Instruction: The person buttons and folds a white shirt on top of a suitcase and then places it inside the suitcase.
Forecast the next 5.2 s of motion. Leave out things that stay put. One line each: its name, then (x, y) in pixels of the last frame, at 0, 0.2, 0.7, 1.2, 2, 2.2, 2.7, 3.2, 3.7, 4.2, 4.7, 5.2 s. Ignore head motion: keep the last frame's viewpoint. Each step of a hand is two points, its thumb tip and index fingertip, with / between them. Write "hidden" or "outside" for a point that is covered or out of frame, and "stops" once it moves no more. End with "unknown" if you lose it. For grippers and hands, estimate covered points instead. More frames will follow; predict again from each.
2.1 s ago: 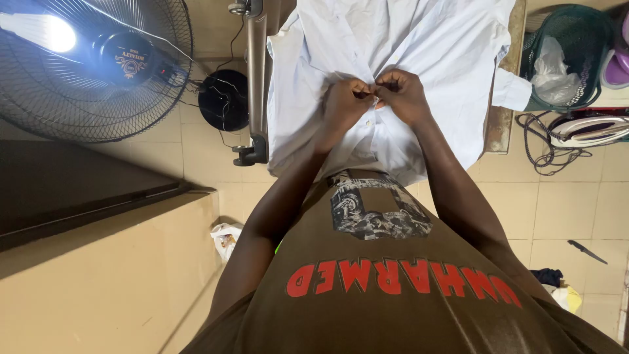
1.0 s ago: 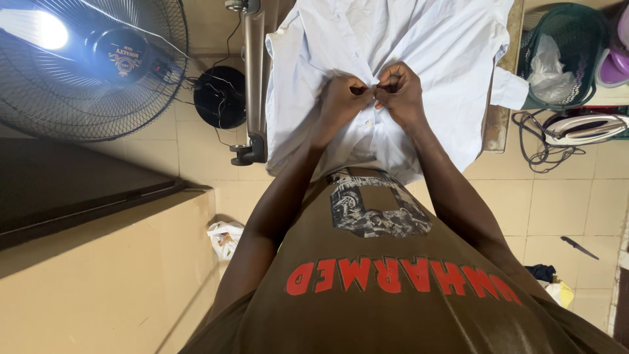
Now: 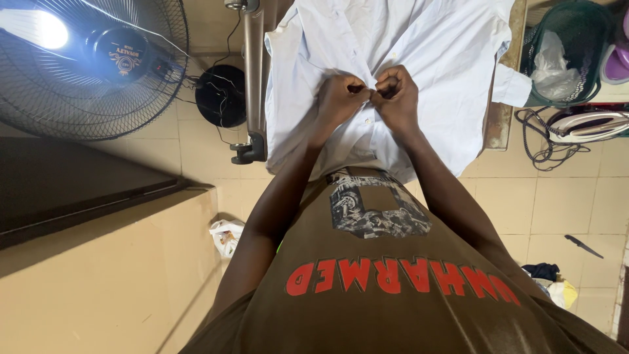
white button-up shirt: (379, 71) (379, 71) (378, 71) (377, 71) (372, 88) (373, 89) (373, 86) (370, 81) stops
left hand: (368, 92)/(365, 89) (369, 93)/(365, 89) (365, 94)/(365, 91) (365, 90)/(363, 86) (352, 139)/(343, 138) (359, 105)/(344, 105) (348, 90)/(330, 91) (346, 87)/(333, 93) (343, 87)/(335, 91) (355, 95)/(353, 81) stops
right hand: (371, 94)/(380, 79) (371, 90)/(382, 78) (374, 84)/(381, 79) (368, 94)/(375, 80) (355, 150)/(358, 142) (368, 129)/(365, 125) (374, 99)/(382, 95) (369, 93)/(375, 91) (359, 95)/(361, 90) stops

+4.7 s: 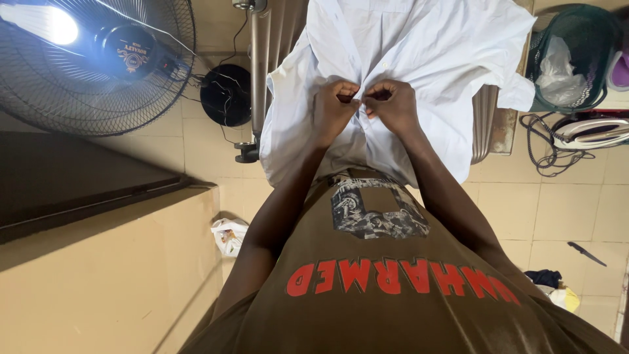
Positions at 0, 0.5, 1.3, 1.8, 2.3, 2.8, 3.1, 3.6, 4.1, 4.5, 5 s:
right hand: (365, 99)/(367, 95) (367, 96)/(366, 95) (367, 93)/(368, 94) (368, 93)/(368, 94) (368, 95)/(368, 94) (369, 96)/(369, 94) (369, 95)/(366, 95) (366, 96)/(369, 89) (369, 99)/(376, 84) (367, 94)/(375, 86) (362, 106)/(367, 94)

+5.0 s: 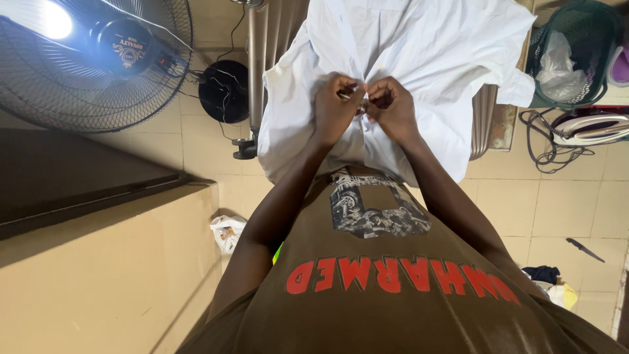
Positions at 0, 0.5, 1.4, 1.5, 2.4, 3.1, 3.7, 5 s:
white button-up shirt: (374, 83) (375, 96) stops
left hand: (364, 87)/(356, 84) (366, 104)/(349, 108) (366, 88)/(359, 83) (365, 88)/(357, 83) (362, 98)/(361, 86) (365, 90)/(362, 86) (366, 97)/(363, 91) (367, 94)/(363, 94)
right hand: (363, 103)/(369, 91) (367, 130)/(369, 112) (370, 91)/(371, 86) (368, 88)/(368, 87) (374, 84)/(372, 85) (373, 89)/(370, 85) (370, 87)/(374, 84) (368, 96)/(378, 85)

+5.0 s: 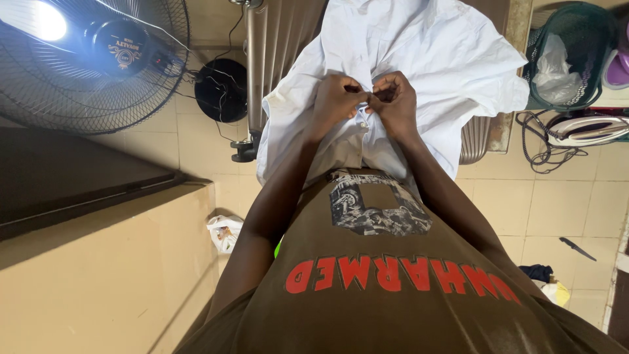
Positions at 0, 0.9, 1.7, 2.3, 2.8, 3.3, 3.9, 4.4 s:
left hand: (366, 94)/(362, 94) (364, 95)/(362, 94) (367, 103)/(357, 102) (372, 63)/(347, 52) (356, 64)/(349, 66) (361, 67)/(354, 61) (366, 70)/(364, 57) (364, 71)/(367, 63)
right hand: (367, 96)/(377, 85) (370, 93)/(381, 84) (368, 96)/(367, 92) (374, 91)/(371, 87) (388, 77)/(382, 74) (370, 70)/(374, 64) (377, 69)/(378, 68) (379, 70)/(378, 69)

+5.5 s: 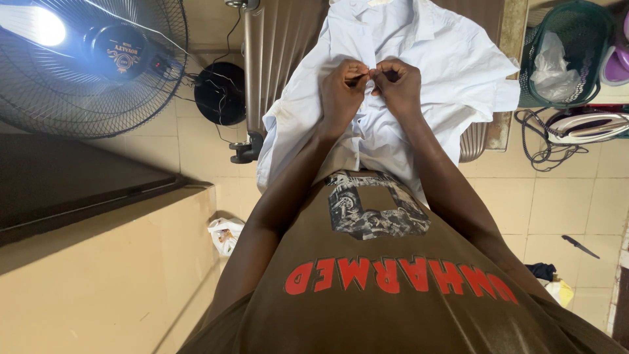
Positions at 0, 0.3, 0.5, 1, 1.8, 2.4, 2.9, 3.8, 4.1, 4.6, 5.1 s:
right hand: (372, 71)/(373, 72) (371, 73)/(373, 72) (370, 74)/(375, 66) (370, 74)/(381, 61) (372, 76)/(380, 64) (373, 75)/(381, 63) (372, 76)/(379, 69) (368, 78)/(377, 69) (370, 75)/(374, 71) (373, 76)/(376, 70) (372, 74)/(382, 64)

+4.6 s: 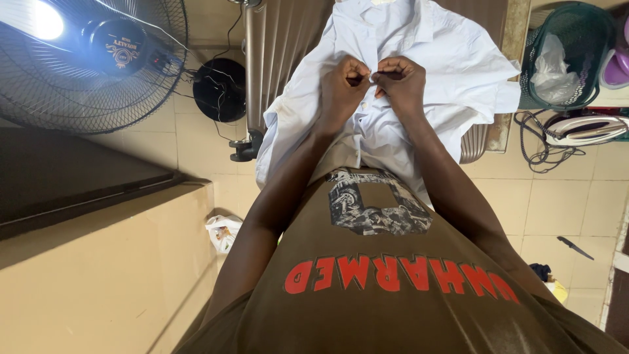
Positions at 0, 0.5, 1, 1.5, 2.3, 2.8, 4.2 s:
right hand: (374, 75)/(378, 69) (374, 73)/(384, 63) (373, 75)/(387, 59) (372, 76)/(387, 59) (369, 78)/(382, 67) (371, 78)/(376, 78) (372, 81)/(376, 81)

